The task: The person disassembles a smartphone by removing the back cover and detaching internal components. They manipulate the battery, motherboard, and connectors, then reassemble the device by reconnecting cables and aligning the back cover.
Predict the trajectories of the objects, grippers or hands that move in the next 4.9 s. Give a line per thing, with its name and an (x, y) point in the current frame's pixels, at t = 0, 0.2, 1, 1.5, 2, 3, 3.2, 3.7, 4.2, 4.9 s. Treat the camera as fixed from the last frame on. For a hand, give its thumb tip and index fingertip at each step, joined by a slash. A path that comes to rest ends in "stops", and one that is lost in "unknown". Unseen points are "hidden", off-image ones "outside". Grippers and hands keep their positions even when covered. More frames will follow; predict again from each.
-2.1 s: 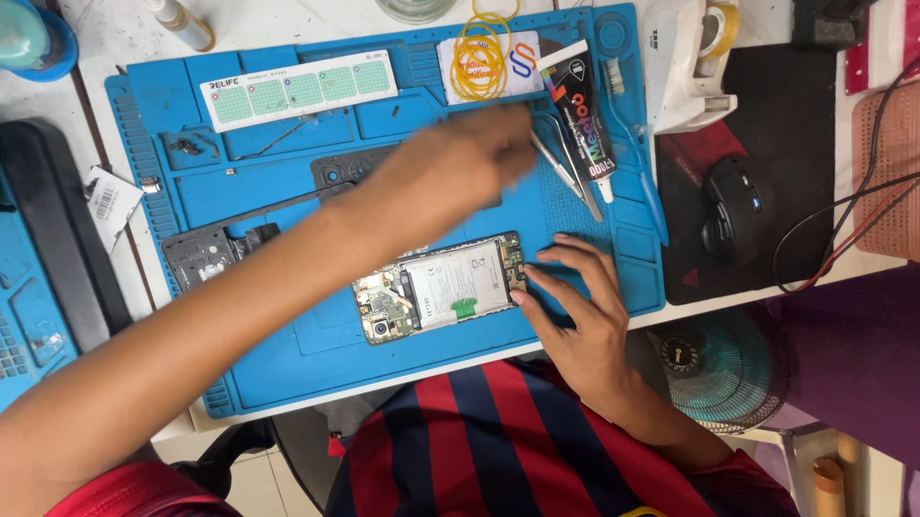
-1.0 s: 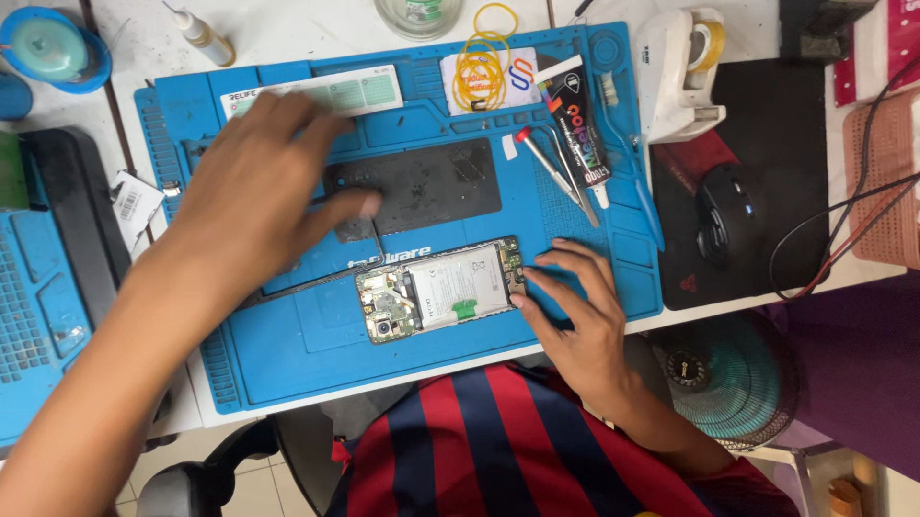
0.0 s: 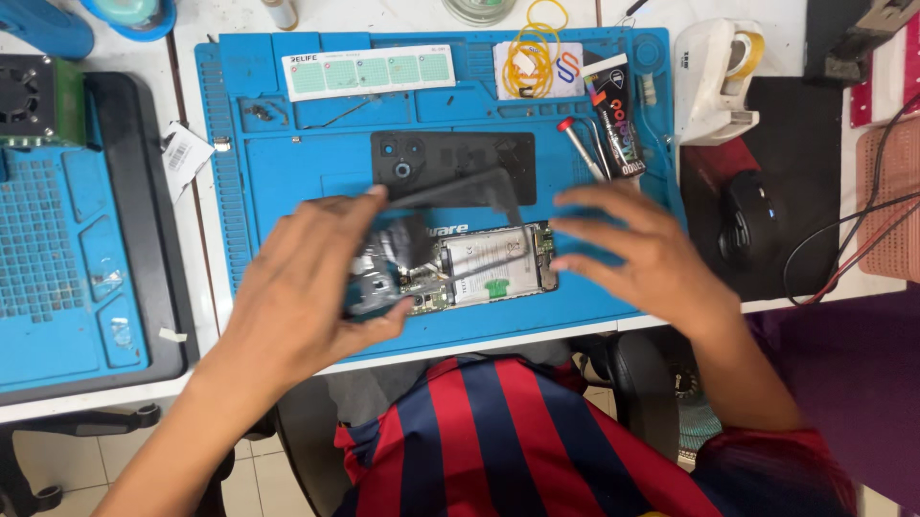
opened smartphone with exposed battery: (477, 267) (477, 267) (480, 273) (478, 269) (476, 269) (485, 274) (484, 275) (458, 289) (454, 290) (489, 262)
dark plastic phone midframe: (428, 241) (395, 240) (478, 272) (476, 268) (473, 268) (483, 269) (481, 274) (454, 297) (449, 298) (480, 262)
left hand: (407, 304)/(373, 190) (372, 306)/(321, 190) (460, 324)/(454, 227) (454, 325)/(441, 225) (445, 328)/(427, 224) (411, 282)/(407, 248) (410, 288)/(413, 260) (414, 303)/(418, 280) (413, 304)/(417, 286) (407, 263)/(416, 236)
right hand: (555, 271)/(552, 225) (539, 291)/(541, 242) (548, 313)/(536, 221) (546, 304)/(533, 215) (547, 306)/(533, 217) (575, 249)/(568, 239) (574, 268)/(569, 252) (488, 307)/(483, 275) (487, 307)/(482, 282) (544, 248)/(532, 229)

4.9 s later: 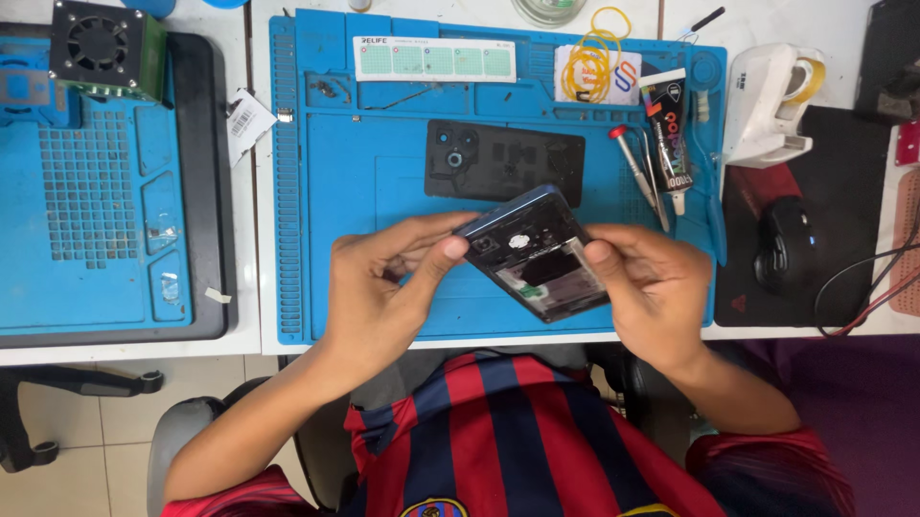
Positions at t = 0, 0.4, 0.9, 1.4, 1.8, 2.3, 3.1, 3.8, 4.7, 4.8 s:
opened smartphone with exposed battery: (535, 256) (558, 271) (564, 257) (588, 282) (565, 291) (552, 285) (572, 269) (519, 264) (541, 251) (540, 252)
dark plastic phone midframe: (532, 251) (558, 265) (566, 251) (588, 285) (578, 324) (562, 321) (572, 269) (579, 286) (541, 254) (540, 254)
left hand: (463, 242)/(473, 218) (512, 231)/(521, 206) (530, 223)/(541, 184) (541, 278)/(550, 242) (524, 284)/(536, 293) (538, 294)/(544, 290) (551, 292)/(555, 235) (535, 288)/(567, 262) (519, 264)/(526, 247) (516, 271)/(522, 249)
right hand: (591, 248)/(580, 230) (609, 239)/(598, 211) (632, 214)/(618, 197) (641, 304)/(631, 262) (626, 342)/(618, 303) (592, 331)/(600, 302) (611, 291)/(618, 259) (632, 275)/(618, 258) (567, 266)/(564, 244) (569, 263)/(564, 244)

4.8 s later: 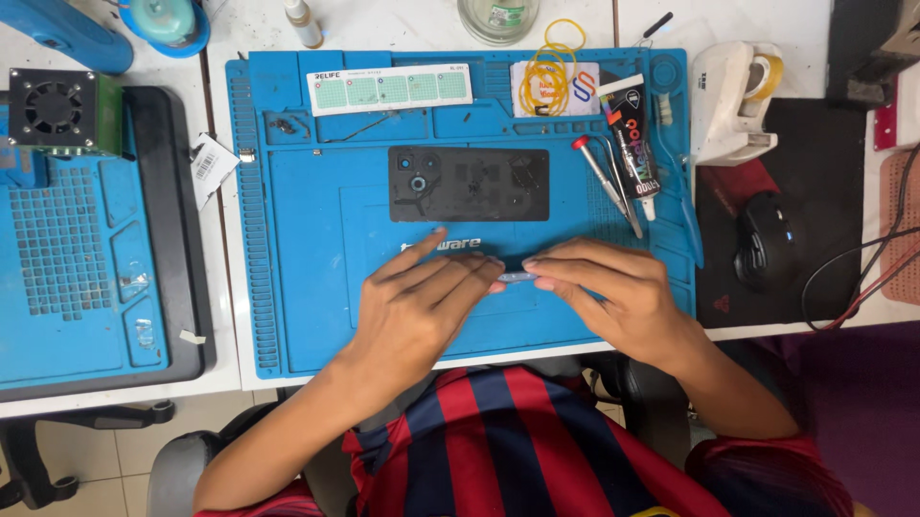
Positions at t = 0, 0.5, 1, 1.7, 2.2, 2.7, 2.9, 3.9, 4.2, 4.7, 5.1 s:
opened smartphone with exposed battery: (512, 273) (485, 275) (455, 285) (437, 285) (448, 287) (460, 293) (460, 293) (475, 284) (465, 301) (512, 329) (525, 324)
dark plastic phone midframe: (512, 276) (485, 279) (453, 291) (435, 291) (449, 294) (460, 296) (460, 299) (468, 285) (456, 314) (528, 352) (546, 349)
left hand: (488, 294)/(493, 272) (437, 292)/(434, 274) (430, 307)/(430, 275) (421, 304)/(426, 278) (438, 308)/(434, 287) (440, 307)/(438, 284) (450, 321)/(447, 294) (440, 303)/(431, 263) (427, 314)/(433, 289) (504, 367)/(507, 327) (517, 356)/(511, 329)
right hand: (543, 281)/(535, 263) (528, 288)/(533, 266) (485, 297)/(474, 281) (464, 298)/(454, 287) (474, 303)/(456, 287) (482, 307)/(462, 279) (482, 312)/(467, 291) (506, 297)/(495, 272) (511, 307)/(502, 282) (546, 348)/(544, 316) (556, 350)/(561, 314)

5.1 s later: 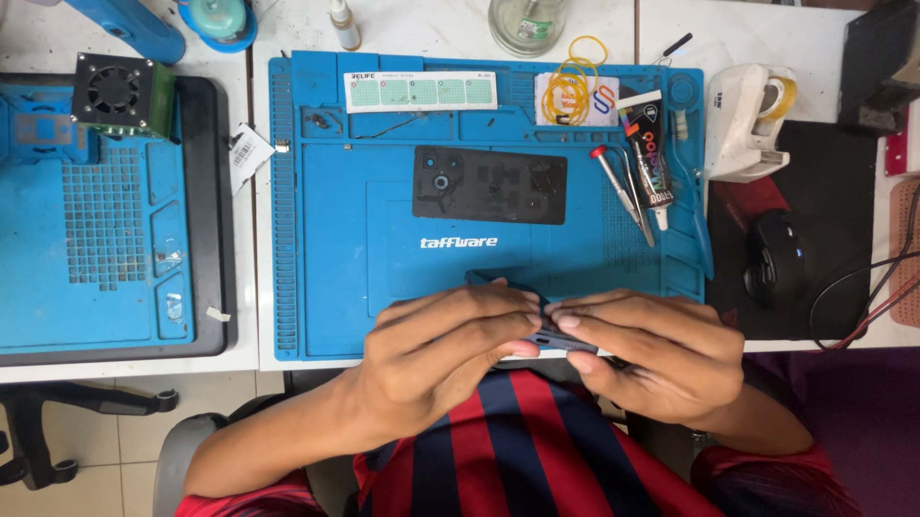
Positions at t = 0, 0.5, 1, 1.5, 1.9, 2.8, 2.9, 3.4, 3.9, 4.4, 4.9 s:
opened smartphone with exposed battery: (539, 316) (540, 315) (536, 316) (570, 280) (505, 286) (523, 281) (523, 280) (535, 279) (522, 259) (512, 285) (551, 272)
dark plastic phone midframe: (558, 340) (549, 344) (536, 341) (570, 280) (532, 301) (523, 295) (523, 292) (535, 286) (523, 255) (512, 285) (551, 278)
left hand: (530, 345)/(526, 318) (512, 355)/(517, 312) (510, 340)/(514, 316) (526, 293)/(528, 271) (492, 318)/(509, 286) (494, 305)/(491, 284) (496, 302)/(489, 282) (520, 292)/(518, 278) (499, 255)/(496, 238) (500, 242)/(501, 238) (514, 289)/(521, 246)
right hand: (567, 345)/(573, 309) (575, 348)/(579, 318) (552, 346)/(556, 317) (613, 270)/(614, 247) (585, 326)/(578, 292) (562, 304)/(561, 285) (562, 300)/(562, 279) (548, 296)/(549, 276) (560, 268)/(552, 246) (571, 250)/(557, 245) (599, 290)/(617, 258)

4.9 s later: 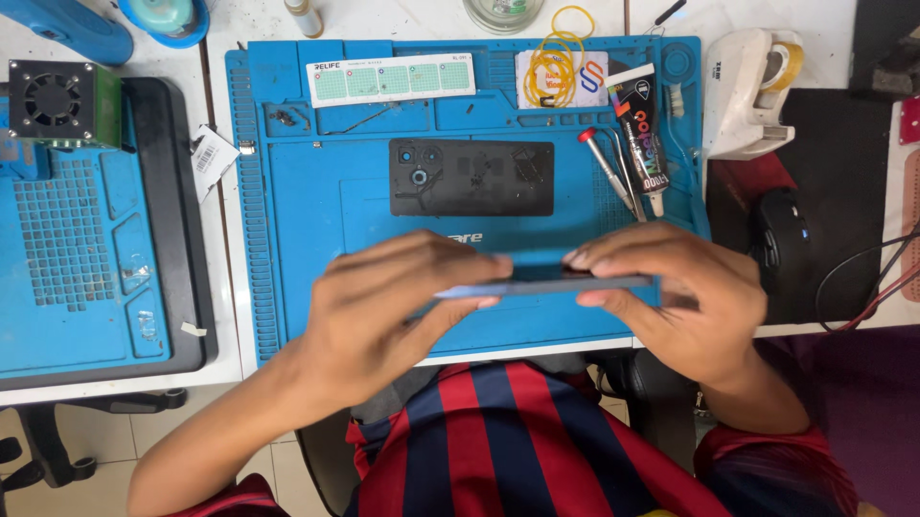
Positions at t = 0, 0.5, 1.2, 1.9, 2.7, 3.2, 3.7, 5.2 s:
opened smartphone with exposed battery: (535, 280) (524, 297) (490, 229) (480, 229) (491, 262) (498, 276) (497, 291) (500, 292)
dark plastic phone midframe: (535, 287) (517, 336) (537, 244) (495, 156) (512, 203) (521, 230) (514, 256) (501, 282)
left hand: (493, 303)/(499, 257) (503, 392)/(514, 252) (511, 273)/(470, 193) (529, 292)/(429, 192) (526, 318)/(443, 224) (530, 325)/(453, 236) (524, 335)/(449, 250) (456, 305)/(486, 254)
right hand: (589, 294)/(607, 260) (607, 308)/(631, 294) (541, 286)/(556, 187) (539, 275)/(546, 231) (563, 257)/(568, 201) (581, 269)/(577, 227) (577, 282)/(576, 253) (561, 309)/(540, 276)

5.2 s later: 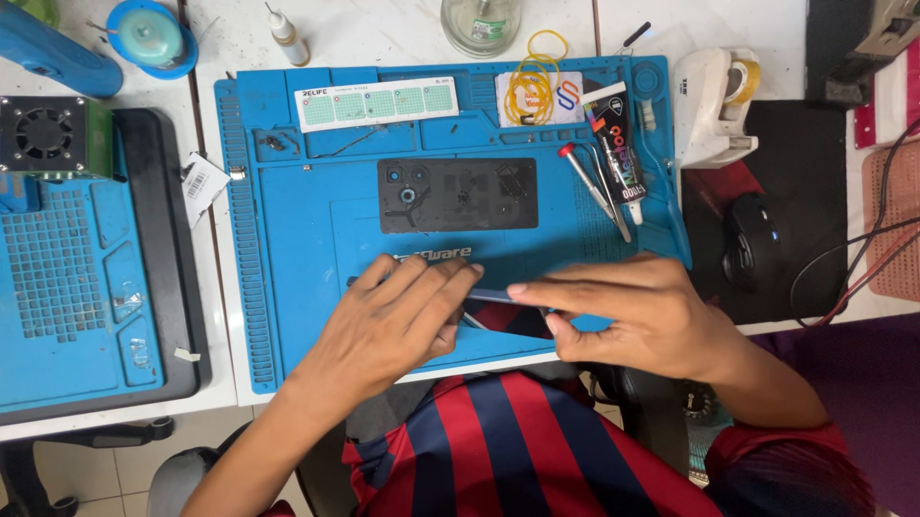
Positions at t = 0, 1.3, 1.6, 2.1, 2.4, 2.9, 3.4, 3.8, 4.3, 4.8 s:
opened smartphone with exposed battery: (489, 304) (475, 301) (460, 279) (454, 311) (429, 303) (414, 322) (414, 317) (412, 287) (404, 280) (424, 312)
dark plastic phone midframe: (489, 294) (490, 295) (465, 265) (454, 311) (429, 303) (404, 321) (403, 316) (403, 281) (395, 275) (415, 306)
small flat metal phone part: hidden hidden hidden hidden hidden (551, 264) (543, 265) (556, 301) (567, 279) hidden
left hand: (446, 319)/(473, 268) (439, 304)/(483, 254) (426, 313)/(393, 197) (458, 310)/(382, 237) (432, 327)/(328, 237) (352, 424)/(306, 209) (332, 419)/(323, 202) (308, 327)/(375, 195) (304, 337)/(392, 196) (325, 378)/(421, 206)
right hand: (548, 319)/(526, 287) (541, 319)/(514, 293) (547, 311)/(525, 280) (527, 353)/(510, 322) (526, 372)/(517, 335) (553, 425)/(617, 299) (563, 419)/(591, 269) (565, 324)/(570, 301) (587, 271)/(589, 261) (543, 290)/(537, 272)

